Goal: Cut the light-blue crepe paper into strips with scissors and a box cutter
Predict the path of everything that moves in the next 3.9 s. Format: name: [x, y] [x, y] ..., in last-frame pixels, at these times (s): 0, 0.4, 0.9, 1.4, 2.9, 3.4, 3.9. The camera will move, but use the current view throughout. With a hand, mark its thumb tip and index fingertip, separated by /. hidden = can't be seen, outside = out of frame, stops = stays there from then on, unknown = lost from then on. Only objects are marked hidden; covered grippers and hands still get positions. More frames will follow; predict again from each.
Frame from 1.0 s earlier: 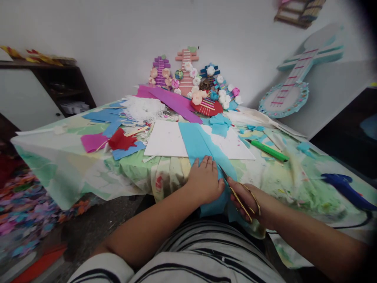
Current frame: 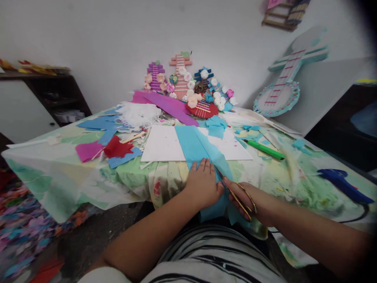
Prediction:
gold-handled scissors: [236, 194] [239, 194] [231, 185] [229, 184] [254, 204] [245, 198] [239, 207]
light-blue crepe paper sheet: [205, 158] [204, 158] [203, 157] [202, 156] [208, 172] stops
right hand: [221, 179]/[231, 200] [227, 179]/[233, 202] [218, 176]/[225, 192] [212, 176]/[223, 191] [243, 187]/[238, 208] [230, 185]/[239, 206] [227, 203]/[235, 211]

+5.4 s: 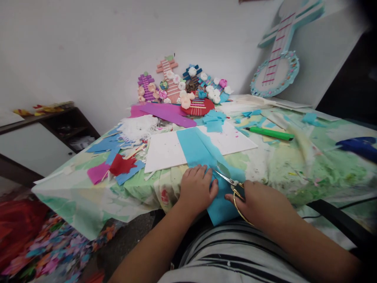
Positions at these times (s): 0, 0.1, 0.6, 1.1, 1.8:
right hand: [229, 195]/[243, 199] [228, 196]/[243, 202] [233, 194]/[249, 203] [232, 192]/[246, 200] [228, 186]/[243, 194]

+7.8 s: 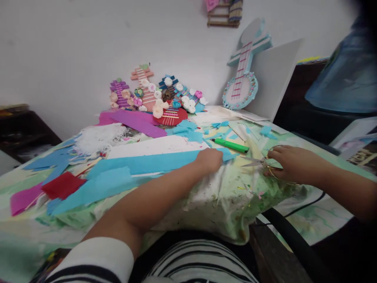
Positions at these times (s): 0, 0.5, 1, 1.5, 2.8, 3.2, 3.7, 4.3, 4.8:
gold-handled scissors: [266, 164] [255, 157] [251, 159] [251, 162] [260, 163] [256, 165] [249, 163] [249, 163] [244, 164]
right hand: [267, 169]/[270, 164] [253, 163]/[260, 159] [250, 168]/[260, 163] [253, 168]/[260, 166] [259, 171]/[267, 167] [255, 173]/[265, 169] [249, 171]/[256, 166] [250, 172]/[256, 167] [246, 171]/[252, 169]

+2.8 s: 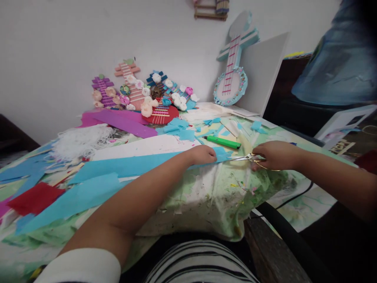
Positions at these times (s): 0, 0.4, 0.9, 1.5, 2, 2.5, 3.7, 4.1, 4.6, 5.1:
gold-handled scissors: [252, 159] [248, 161] [242, 159] [242, 159] [237, 160] [237, 162] [227, 165] [222, 165] [218, 164] [214, 164]
light-blue crepe paper sheet: [138, 166] [139, 167] [139, 166] [142, 165] [142, 164] [144, 164] [147, 165] [145, 165] stops
left hand: [215, 160]/[214, 164] [215, 160]/[214, 164] [215, 158]/[214, 161] [216, 158]/[216, 162] [216, 159]/[214, 164] [217, 160]/[216, 163] [217, 158]/[216, 164] [217, 158]/[217, 162] [215, 156]/[215, 160] [212, 150]/[212, 152]
right hand: [251, 167]/[259, 162] [248, 169]/[257, 164] [241, 167]/[248, 161] [242, 168]/[249, 162] [238, 168]/[244, 165] [234, 170]/[241, 164] [225, 171]/[233, 164] [222, 174]/[229, 163] [218, 175]/[225, 165] [213, 175]/[219, 165]

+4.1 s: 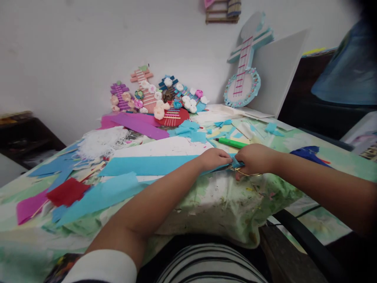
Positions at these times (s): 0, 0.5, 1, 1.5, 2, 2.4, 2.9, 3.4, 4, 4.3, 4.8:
gold-handled scissors: [236, 168] [232, 167] [228, 167] [258, 170] [250, 207] [235, 200] [222, 196] [221, 199] [218, 198] [215, 196] [211, 198]
light-blue crepe paper sheet: [160, 165] [160, 165] [158, 166] [157, 169] [176, 179] [170, 180] [160, 180] [165, 180] [162, 181] [161, 182] [156, 183]
left hand: [231, 161]/[231, 165] [229, 158]/[229, 163] [226, 152]/[226, 154] [203, 151]/[202, 157] [225, 250]/[229, 233] [227, 246]/[233, 229] [209, 218]/[209, 201] [185, 208]/[188, 200] [180, 210]/[184, 203] [179, 214]/[185, 205] [177, 220]/[183, 210]
right hand: [236, 177]/[243, 166] [232, 178]/[239, 168] [228, 177]/[233, 167] [247, 171]/[255, 183] [236, 205]/[260, 226] [218, 196]/[245, 218] [206, 192]/[239, 214] [206, 201]/[230, 214] [204, 207]/[229, 209] [203, 205]/[228, 209] [198, 209]/[223, 210]

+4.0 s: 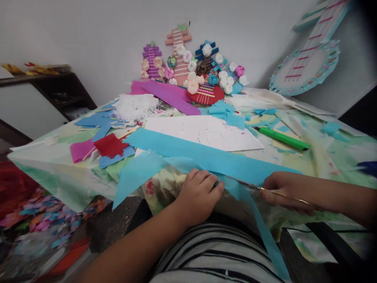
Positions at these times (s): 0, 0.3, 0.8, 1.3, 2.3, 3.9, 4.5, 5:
gold-handled scissors: [270, 191] [264, 188] [259, 189] [251, 188] [239, 181] [284, 151] [256, 107] [285, 103]
light-blue crepe paper sheet: [200, 158] [200, 159] [196, 158] [194, 158] [187, 159] [199, 166] [205, 133] [225, 126]
left hand: [219, 191]/[223, 186] [219, 195]/[224, 187] [218, 200]/[223, 192] [215, 198]/[220, 191] [217, 198]/[220, 192] [149, 115]/[135, 141] [159, 90]/[182, 103] [211, 84]/[206, 98]
right hand: [253, 196]/[280, 206] [250, 193]/[277, 205] [242, 196]/[271, 204] [233, 194]/[256, 201] [223, 187]/[248, 195] [266, 168]/[260, 158] [225, 117]/[217, 113] [253, 112]/[247, 109]

